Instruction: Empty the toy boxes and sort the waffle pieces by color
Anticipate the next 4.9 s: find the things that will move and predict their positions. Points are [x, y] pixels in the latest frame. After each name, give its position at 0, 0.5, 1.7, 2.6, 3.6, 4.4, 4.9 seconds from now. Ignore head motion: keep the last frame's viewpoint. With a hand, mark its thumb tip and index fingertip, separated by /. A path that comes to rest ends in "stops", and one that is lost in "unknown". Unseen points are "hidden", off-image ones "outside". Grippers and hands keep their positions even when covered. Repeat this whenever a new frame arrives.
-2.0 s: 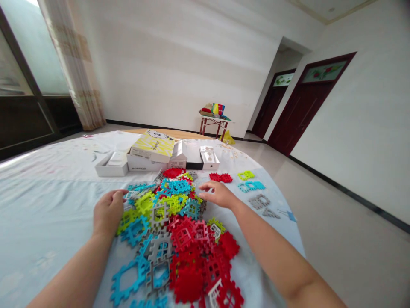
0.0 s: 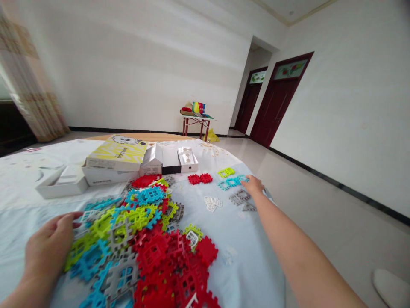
lime square-frame waffle piece: hidden hidden [186, 199] [205, 181] [230, 171] stops
gray square-frame waffle piece: hidden hidden [176, 212] [176, 212] [176, 212] [187, 201] [191, 195]
right hand: [241, 181]/[245, 177] [226, 180]/[227, 175] [193, 201]/[189, 198] [204, 188]/[205, 177] [191, 194]/[190, 191] [193, 199]/[194, 196] [199, 194]/[200, 192]

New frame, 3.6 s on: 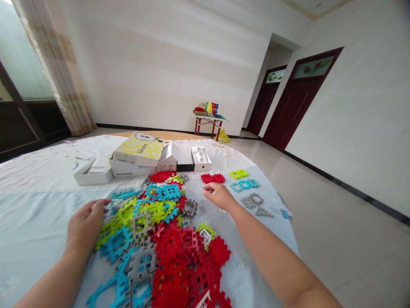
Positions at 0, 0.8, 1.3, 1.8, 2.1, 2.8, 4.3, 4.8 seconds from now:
gray square-frame waffle piece: [190, 209] [201, 198] [205, 192] [205, 214] [205, 211] [206, 209] [258, 198] [258, 198]
right hand: [205, 192]/[203, 189] [207, 197]/[208, 195] [214, 193]/[214, 191] [213, 220]/[213, 213] [204, 215]/[211, 208] [202, 220]/[206, 203] [207, 214]/[205, 201] [256, 188]/[252, 183]

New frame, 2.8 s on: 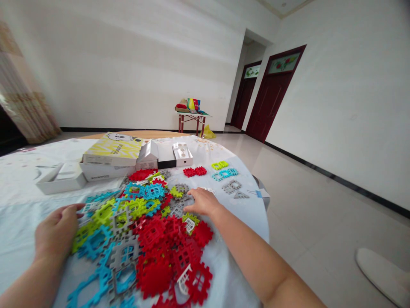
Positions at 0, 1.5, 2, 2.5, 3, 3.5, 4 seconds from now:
gray square-frame waffle piece: [188, 201] [235, 184] stops
gray waffle piece: [182, 189] [182, 189] [182, 189] [182, 189] [181, 189] [188, 203] [187, 200]
right hand: [183, 210]/[187, 195] [189, 204]/[186, 193] [233, 176]/[230, 172] [228, 176]/[226, 173] [186, 194]/[183, 189] [197, 200]/[192, 198] [184, 209]/[188, 197]

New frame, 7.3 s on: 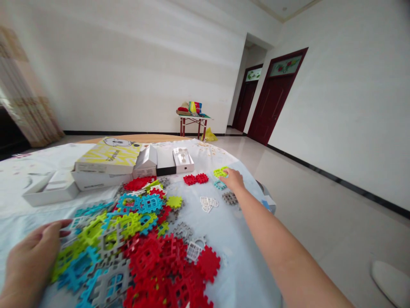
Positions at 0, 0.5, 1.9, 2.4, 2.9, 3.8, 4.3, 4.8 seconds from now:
solid lime waffle piece: [174, 202] [174, 202] [213, 172] [228, 167] [228, 168] stops
solid gray waffle piece: hidden hidden [177, 205] [177, 205] [177, 205] [185, 204] [187, 209] [231, 187]
right hand: [220, 177]/[223, 172] [219, 173]/[222, 169] [213, 179]/[215, 170] [229, 170]/[231, 165] [217, 170]/[216, 166] [192, 201]/[188, 199] [183, 216]/[189, 204] [229, 193]/[230, 182]

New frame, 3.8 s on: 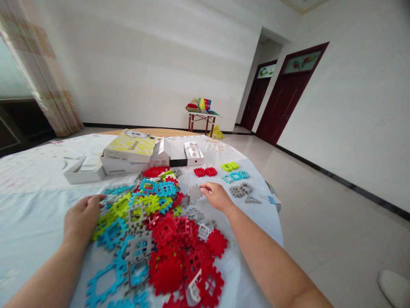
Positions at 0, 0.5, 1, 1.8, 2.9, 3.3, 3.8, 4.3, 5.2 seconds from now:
solid gray waffle piece: [195, 192] [197, 197] [238, 181] [237, 188] [239, 191] [239, 191] [239, 191] hidden hidden
solid gray waffle piece: [184, 201] [184, 201] [184, 201] [184, 201] [188, 201] [195, 191] [195, 192] [234, 185] [239, 190]
right hand: [202, 190]/[198, 188] [194, 203]/[198, 192] [236, 186]/[238, 176] [234, 193]/[230, 185] [188, 208]/[186, 197] [201, 186]/[200, 188] [196, 198]/[196, 189] [230, 189]/[234, 183] [204, 229]/[202, 220]

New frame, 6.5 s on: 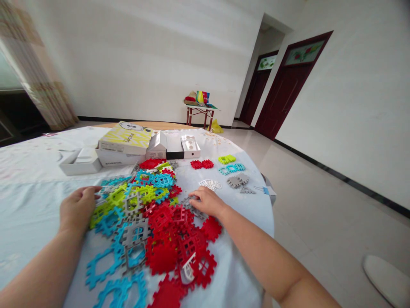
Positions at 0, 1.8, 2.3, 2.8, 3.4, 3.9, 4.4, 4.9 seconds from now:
gray window waffle piece: [190, 203] [242, 170] [244, 175] [241, 178] stops
gray arched waffle piece: [204, 214] [204, 214] [204, 214] [204, 214] [201, 212] [199, 211] [242, 184] [241, 190]
right hand: [190, 202]/[188, 197] [242, 174]/[241, 166] [245, 176]/[244, 168] [242, 176]/[238, 168] [202, 217]/[200, 208] [203, 215]/[201, 207] [241, 190]/[236, 184] [203, 219]/[200, 205]

